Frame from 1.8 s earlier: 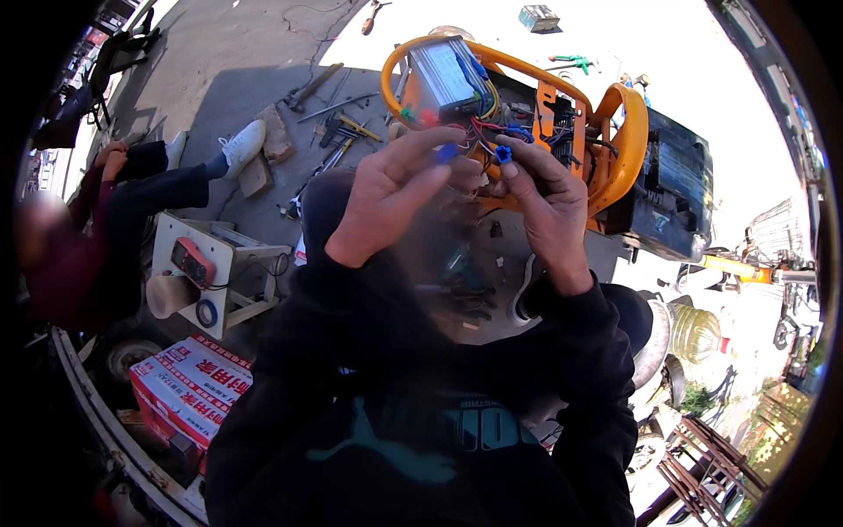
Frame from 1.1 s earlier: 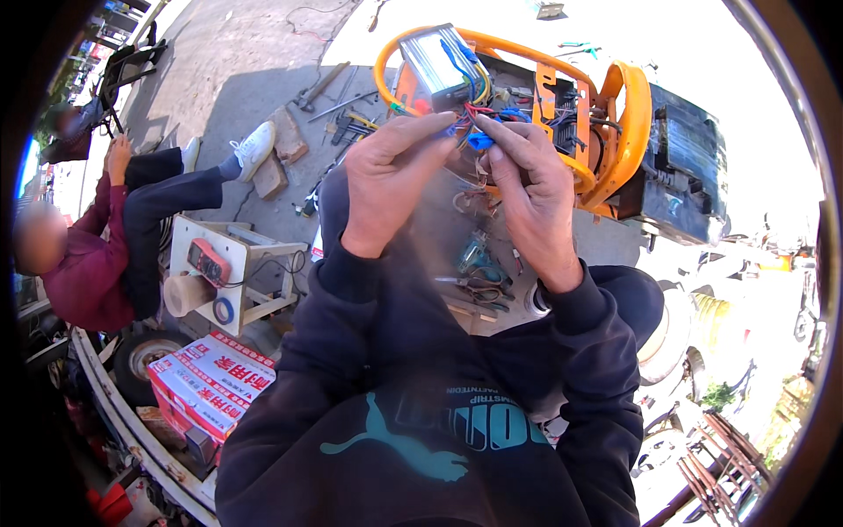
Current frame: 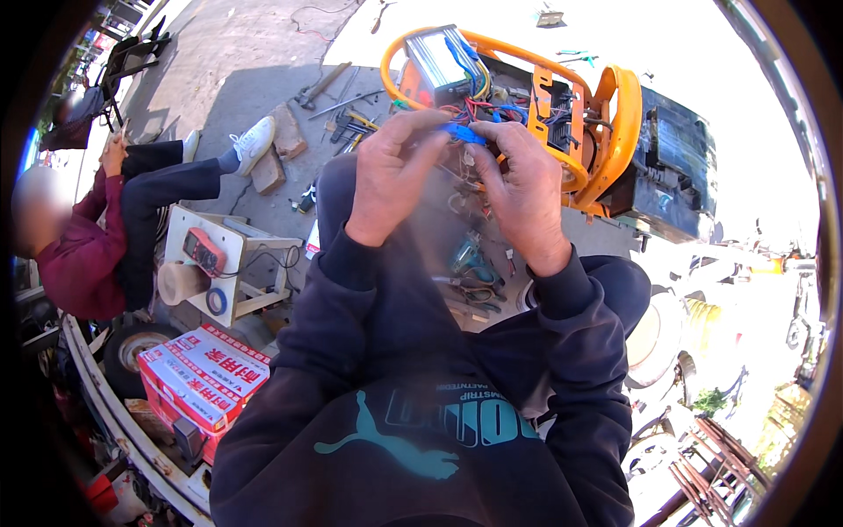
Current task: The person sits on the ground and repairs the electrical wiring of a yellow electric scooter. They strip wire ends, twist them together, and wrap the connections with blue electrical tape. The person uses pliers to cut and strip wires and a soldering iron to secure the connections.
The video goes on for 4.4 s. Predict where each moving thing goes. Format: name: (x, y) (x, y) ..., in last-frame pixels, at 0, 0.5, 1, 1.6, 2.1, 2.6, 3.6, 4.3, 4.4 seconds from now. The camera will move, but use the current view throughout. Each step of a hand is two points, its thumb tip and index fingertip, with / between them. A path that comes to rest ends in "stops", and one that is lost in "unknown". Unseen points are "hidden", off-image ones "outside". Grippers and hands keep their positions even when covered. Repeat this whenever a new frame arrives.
blue wire connector plug: (452, 129) (458, 138) (464, 117) (461, 125) (464, 120) (443, 118) (451, 123) (457, 97) (459, 95)
blue wire connector socket: (469, 134) (468, 141) (474, 125) (467, 130) (469, 127) (461, 123) (467, 129) (472, 106) (473, 105)
left hand: (442, 136)/(443, 116) (447, 145)/(453, 124) (453, 124)/(461, 105) (448, 131)/(458, 112) (456, 130)/(466, 110) (442, 132)/(447, 105) (446, 134)/(452, 108) (457, 111)/(456, 113) (461, 105)/(464, 110)
right hand: (474, 149)/(478, 129) (482, 155)/(476, 133) (485, 140)/(476, 118) (484, 149)/(471, 124) (485, 144)/(473, 117) (591, 114)/(593, 89) (520, 128)/(518, 97) (474, 119)/(472, 96) (472, 120)/(471, 101)

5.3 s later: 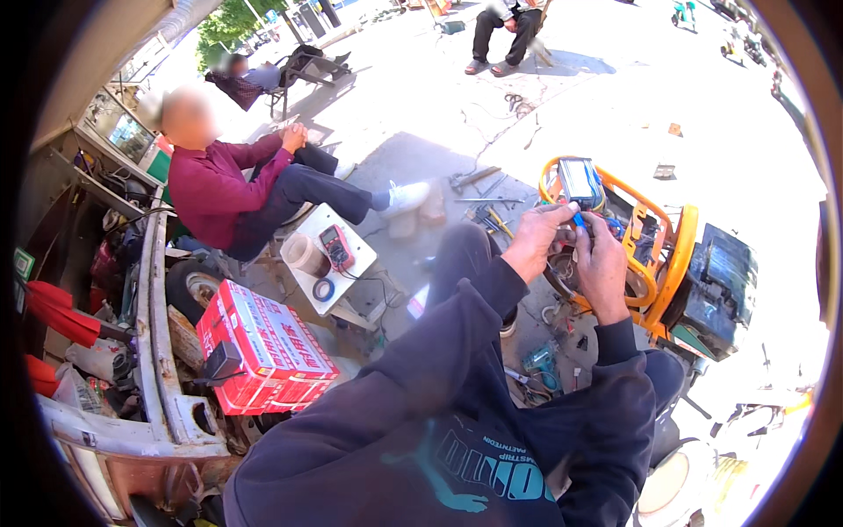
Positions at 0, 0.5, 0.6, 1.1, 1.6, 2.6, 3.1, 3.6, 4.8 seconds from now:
left hand: (573, 206)/(576, 210) (575, 198)/(578, 200) (576, 198)/(580, 200) (577, 204)/(577, 203) (572, 197)/(573, 192) (572, 206)/(575, 206) (579, 213)/(586, 203) (579, 218)/(584, 204) (589, 223)/(592, 211)
right hand: (582, 229)/(585, 214) (584, 223)/(591, 207) (582, 222)/(588, 209) (570, 224)/(581, 225) (563, 229)/(574, 225) (571, 228)/(587, 223) (587, 222)/(596, 216) (582, 217)/(597, 215) (581, 216)/(595, 221)

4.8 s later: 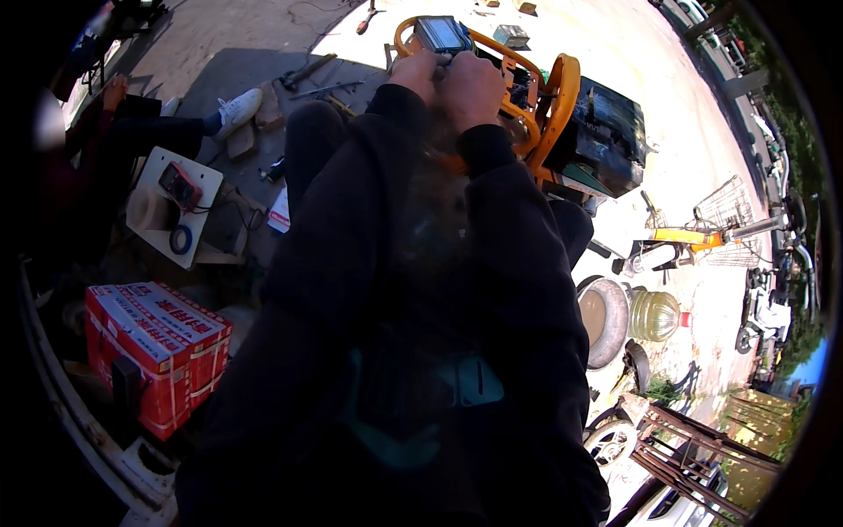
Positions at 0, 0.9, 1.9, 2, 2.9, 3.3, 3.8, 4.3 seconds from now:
blue wire connector plug: hidden (448, 67) (434, 61) (435, 61) (437, 60) (438, 61) (427, 67) (409, 86)
blue wire connector socket: hidden (456, 75) (441, 65) (442, 65) (446, 66) (446, 67) (483, 73) (474, 68)
left hand: (441, 75)/(441, 64) (434, 58)/(440, 59) (425, 58)/(425, 57) (424, 57)/(423, 57) (430, 54)/(430, 56) (430, 55)/(431, 55) (422, 59)/(426, 58) (415, 127)/(407, 118)
right hand: (435, 66)/(451, 69) (448, 75)/(459, 70) (430, 67)/(445, 67) (429, 67)/(444, 68) (434, 67)/(448, 68) (433, 67)/(449, 72) (479, 75)/(486, 67) (471, 72)/(476, 61)

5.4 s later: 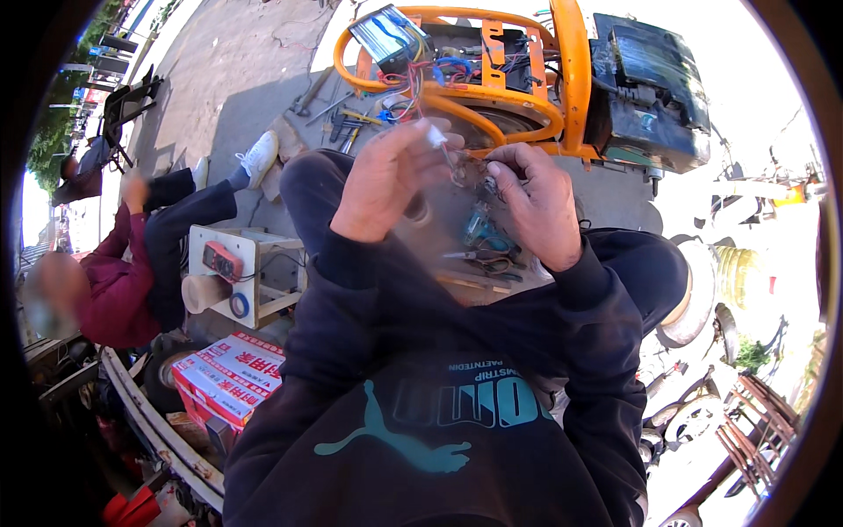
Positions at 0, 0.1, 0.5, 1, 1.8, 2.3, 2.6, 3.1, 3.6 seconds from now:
white connector with short wires: (436, 137) (436, 142) (447, 136) (441, 160) (459, 148) (447, 142) (438, 144) stops
metal scissors: (479, 258) (479, 258) (479, 258) hidden hidden (510, 279) (472, 253) (452, 222) (475, 224)
left hand: (417, 120)/(443, 125) (419, 124)/(444, 129) (431, 117)/(456, 127) (421, 137)/(450, 151) (453, 135)/(472, 144) (433, 126)/(459, 135) (422, 126)/(450, 133) (419, 129)/(438, 127) (423, 130)/(435, 128)
right hand: (493, 176)/(496, 163) (497, 160)/(503, 150) (476, 150)/(481, 136) (484, 272)/(485, 262) (475, 266)/(474, 251) (498, 323)/(504, 283) (456, 283)/(463, 252) (447, 238)/(449, 226) (477, 236)/(487, 217)

